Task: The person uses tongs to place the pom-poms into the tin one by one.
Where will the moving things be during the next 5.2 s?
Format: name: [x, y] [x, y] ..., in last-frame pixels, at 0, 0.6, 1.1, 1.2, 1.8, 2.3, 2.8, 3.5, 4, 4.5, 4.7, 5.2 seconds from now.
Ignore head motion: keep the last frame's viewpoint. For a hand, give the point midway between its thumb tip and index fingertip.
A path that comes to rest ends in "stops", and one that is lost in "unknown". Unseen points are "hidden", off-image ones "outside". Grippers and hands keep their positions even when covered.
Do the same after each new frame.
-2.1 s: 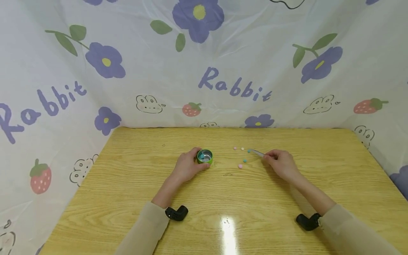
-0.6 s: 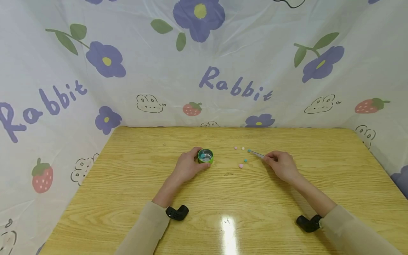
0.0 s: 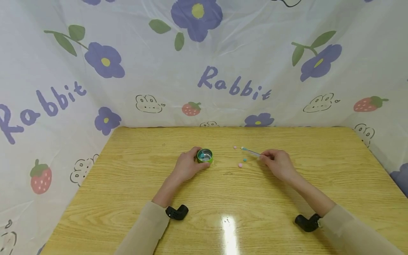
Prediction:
metal tweezers: [255, 153] [247, 153] [231, 156] [229, 156] [218, 159] [217, 157] [219, 158] [233, 161] [249, 162] [258, 166] [257, 168] [256, 169]
small teal pom-pom: [243, 149] [235, 148] [219, 152] [216, 152] [205, 154] [204, 155] hidden hidden hidden hidden hidden hidden
right hand: [253, 156] [244, 155] [231, 159] [228, 159] [216, 160] [216, 159] [217, 160] [231, 164] [246, 164] [255, 168] stops

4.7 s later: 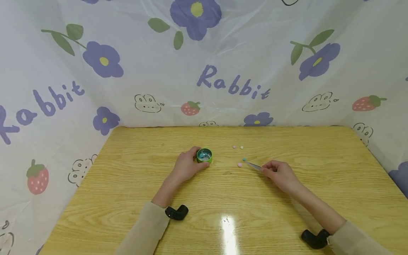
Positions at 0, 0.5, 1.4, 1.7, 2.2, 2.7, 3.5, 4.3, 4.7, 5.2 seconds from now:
metal tweezers: [256, 167] [255, 169] [254, 169] [254, 168] [246, 161] [233, 156] [219, 155] [218, 155] [219, 156] [233, 156]
large pink pom-pom: [240, 164] [240, 164] [239, 165] [240, 163] [233, 157] [219, 151] [206, 151] [205, 154] [205, 158] [205, 158]
right hand: [254, 169] [253, 170] [251, 171] [251, 169] [244, 164] [232, 159] [218, 157] [217, 157] [218, 159] [231, 157]

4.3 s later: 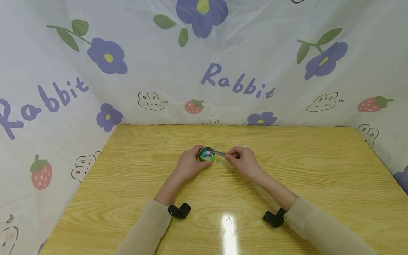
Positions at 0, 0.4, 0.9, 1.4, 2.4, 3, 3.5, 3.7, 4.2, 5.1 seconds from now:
metal tweezers: [221, 154] [222, 155] [236, 155] [253, 154] [261, 163] [260, 163] [261, 164] [260, 162] [244, 155] [223, 154]
teal pom-pom: [247, 159] [247, 159] [247, 159] [247, 159] [247, 159] [247, 159] [247, 159] [245, 158] [230, 150] [209, 151]
right hand: [220, 156] [221, 158] [234, 157] [251, 156] [259, 164] [258, 165] [258, 165] [257, 163] [242, 156] [223, 156]

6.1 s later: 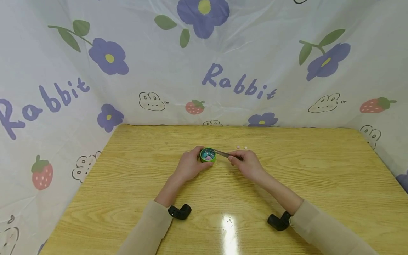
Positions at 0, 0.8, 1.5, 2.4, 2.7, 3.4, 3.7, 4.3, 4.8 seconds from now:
metal tweezers: [224, 154] [236, 155] [253, 156] [258, 151] [258, 152] [257, 153] [257, 153] [252, 150] [243, 152]
cream pom-pom: [246, 147] [246, 147] [246, 147] [246, 147] [246, 147] [245, 148] [245, 148] [239, 145] [229, 147]
right hand: [223, 156] [233, 157] [250, 157] [256, 153] [256, 153] [255, 154] [255, 154] [251, 152] [241, 154]

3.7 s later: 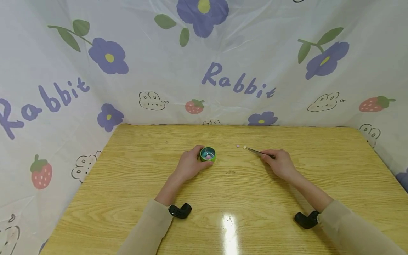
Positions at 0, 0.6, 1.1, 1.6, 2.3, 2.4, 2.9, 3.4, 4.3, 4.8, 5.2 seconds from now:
metal tweezers: [257, 152] [252, 149] [243, 151] [233, 153] [225, 155] [225, 155] [225, 155] [229, 154] [241, 149] [244, 146] [248, 147]
cream pom-pom: [245, 147] [239, 144] [229, 146] [218, 149] [211, 151] [211, 151] hidden hidden hidden hidden hidden
right hand: [255, 153] [250, 151] [241, 153] [232, 156] [224, 157] [224, 157] [225, 157] [227, 155] [239, 150] [242, 147] [244, 148]

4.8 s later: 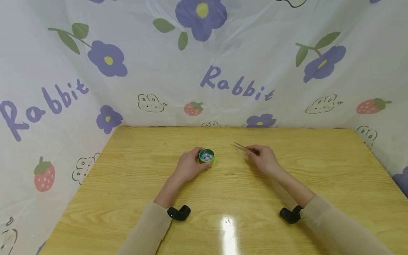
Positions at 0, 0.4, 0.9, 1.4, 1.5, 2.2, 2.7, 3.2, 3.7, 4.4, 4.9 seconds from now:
metal tweezers: [243, 147] [246, 149] [247, 151] [247, 152] [247, 152] [239, 151] [231, 156] [227, 157] [222, 157] [222, 157] [232, 156]
small pink pom-pom: [237, 147] [237, 147] [237, 147] [237, 148] [237, 148] [228, 147] [218, 151] [214, 153] [208, 154] hidden hidden
right hand: [240, 149] [243, 150] [244, 152] [244, 153] [244, 153] [237, 153] [229, 157] [226, 158] [220, 158] [221, 159] [230, 157]

